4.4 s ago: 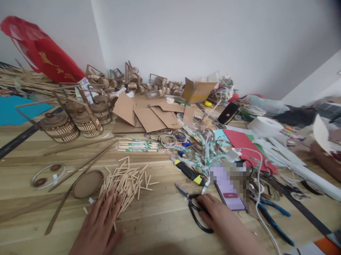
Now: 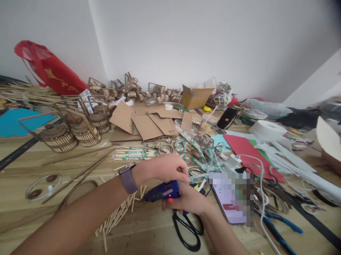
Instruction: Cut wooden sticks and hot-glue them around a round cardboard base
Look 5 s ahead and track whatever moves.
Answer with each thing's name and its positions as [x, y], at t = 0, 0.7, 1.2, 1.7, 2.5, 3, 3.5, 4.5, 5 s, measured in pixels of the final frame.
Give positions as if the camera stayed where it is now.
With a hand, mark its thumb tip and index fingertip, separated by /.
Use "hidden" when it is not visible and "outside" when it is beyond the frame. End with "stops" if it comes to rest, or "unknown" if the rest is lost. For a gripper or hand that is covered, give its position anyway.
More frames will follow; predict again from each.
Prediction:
blue hot glue gun: [164, 192] [191, 176] [212, 162] [213, 160] [170, 177] [168, 179] [171, 175] stops
black scissors: [185, 225] [185, 225] [185, 225] [186, 220] [189, 181] stops
pile of short wooden sticks: [121, 209] [121, 209] [121, 209] [121, 209] [121, 209] [121, 209] [121, 209] [102, 194] [108, 188]
left hand: [187, 180]/[185, 182] [162, 151]/[162, 157] [181, 176]/[182, 178] [189, 253]/[189, 219] unknown
right hand: [162, 209]/[163, 207] [184, 186]/[182, 187] [203, 164]/[200, 165] [204, 163]/[201, 165] [165, 182]/[166, 186] [162, 183]/[163, 190] [165, 180]/[166, 184] [167, 178]/[167, 182] [168, 178]/[167, 181]

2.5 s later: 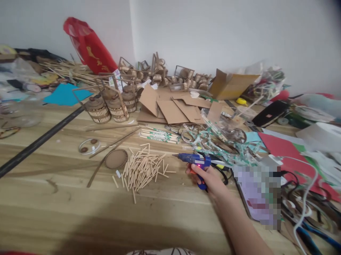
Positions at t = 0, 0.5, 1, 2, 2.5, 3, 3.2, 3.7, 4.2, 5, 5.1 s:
blue hot glue gun: [196, 161] [193, 163] [195, 160] [196, 159] [199, 160] [195, 161] [195, 160] [196, 160] [195, 160] [199, 168] [197, 171]
round cardboard base with notched rim: [116, 159] [116, 159] [116, 159] [116, 159] [116, 159] [116, 159] [116, 159] [114, 153] [157, 190] [160, 167] [160, 166]
pile of short wooden sticks: [143, 169] [143, 169] [143, 169] [132, 162] [135, 159] [139, 155] [142, 151] stops
right hand: [191, 164]/[189, 169] [187, 165]/[185, 172] [190, 163]/[188, 168] [192, 162]/[189, 166] [194, 162]/[190, 165] [192, 163]/[188, 165] [193, 162]/[189, 164] [192, 162]/[188, 164] [193, 162]/[188, 164] [191, 172]/[188, 174] [190, 174]/[187, 177]

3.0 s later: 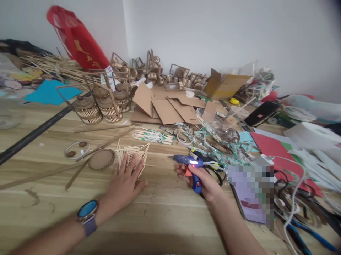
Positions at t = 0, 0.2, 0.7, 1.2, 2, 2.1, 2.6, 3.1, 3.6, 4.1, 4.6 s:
blue hot glue gun: [190, 163] [191, 162] [191, 162] [190, 162] [194, 170] [193, 174] [190, 178] [190, 178] [198, 168] [190, 177] [189, 179]
round cardboard base with notched rim: [102, 159] [102, 159] [104, 158] [151, 197] [154, 172] [153, 170] [152, 168] [152, 169] [157, 175] [165, 184] [165, 185]
left hand: [144, 179]/[144, 160] [151, 170]/[148, 152] [109, 163]/[105, 147] [144, 206]/[159, 177] [164, 185]/[162, 158] [165, 182]/[161, 158] [161, 180]/[157, 157] [162, 182]/[158, 168] [167, 189]/[165, 172] [175, 198]/[173, 180] [175, 198]/[172, 181]
right hand: [187, 166]/[184, 167] [188, 164]/[184, 166] [188, 164]/[183, 166] [188, 164]/[184, 166] [187, 176]/[183, 177] [186, 178]/[182, 181] [180, 182]/[180, 184] [181, 182]/[180, 183] [185, 174]/[185, 174] [175, 179]/[176, 178] [175, 180]/[176, 179]

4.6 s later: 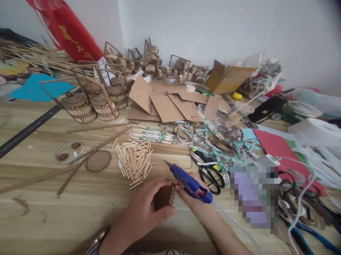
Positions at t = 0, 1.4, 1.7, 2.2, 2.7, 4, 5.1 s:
blue hot glue gun: [190, 183] [189, 184] [188, 183] [186, 182] [186, 181] [197, 186] [196, 188]
round cardboard base with notched rim: [164, 198] [166, 200] [165, 201] [165, 201] [165, 201] [156, 190] [157, 192]
left hand: [175, 207]/[172, 186] [175, 211]/[175, 187] [174, 212]/[175, 187] [172, 210]/[175, 185] [174, 212]/[175, 189] [159, 196]/[160, 174] [162, 199]/[160, 172]
right hand: [175, 185]/[176, 183] [177, 184]/[177, 185] [175, 183]/[176, 185] [175, 183]/[178, 186] [174, 183]/[176, 185] [191, 192]/[189, 186] [188, 194]/[190, 197]

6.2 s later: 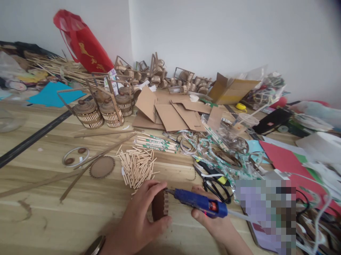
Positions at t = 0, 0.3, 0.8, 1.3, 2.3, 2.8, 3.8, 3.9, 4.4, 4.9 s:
right hand: [194, 213]/[191, 212] [192, 210]/[188, 202] [192, 211]/[194, 213] [190, 210]/[192, 210] [192, 212]/[195, 213] [190, 208]/[192, 210] [190, 208]/[192, 209] [190, 207]/[191, 210] [189, 206]/[190, 206] [190, 207]/[192, 207]

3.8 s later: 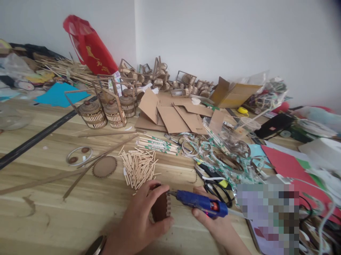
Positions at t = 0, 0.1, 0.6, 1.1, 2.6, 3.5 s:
blue hot glue gun: [201, 203] [201, 203] [201, 202] [201, 203] [201, 202] [196, 190]
round cardboard base with notched rim: [161, 206] [161, 206] [161, 205] [162, 206] [161, 205] [167, 212]
left hand: [166, 215]/[167, 188] [166, 215]/[167, 188] [166, 215]/[168, 187] [166, 215]/[167, 186] [165, 214]/[167, 187] [171, 231]/[176, 206]
right hand: [192, 209]/[193, 211] [192, 209]/[192, 212] [191, 208]/[191, 208] [192, 209]/[193, 210] [190, 206]/[193, 209] [187, 192]/[186, 192]

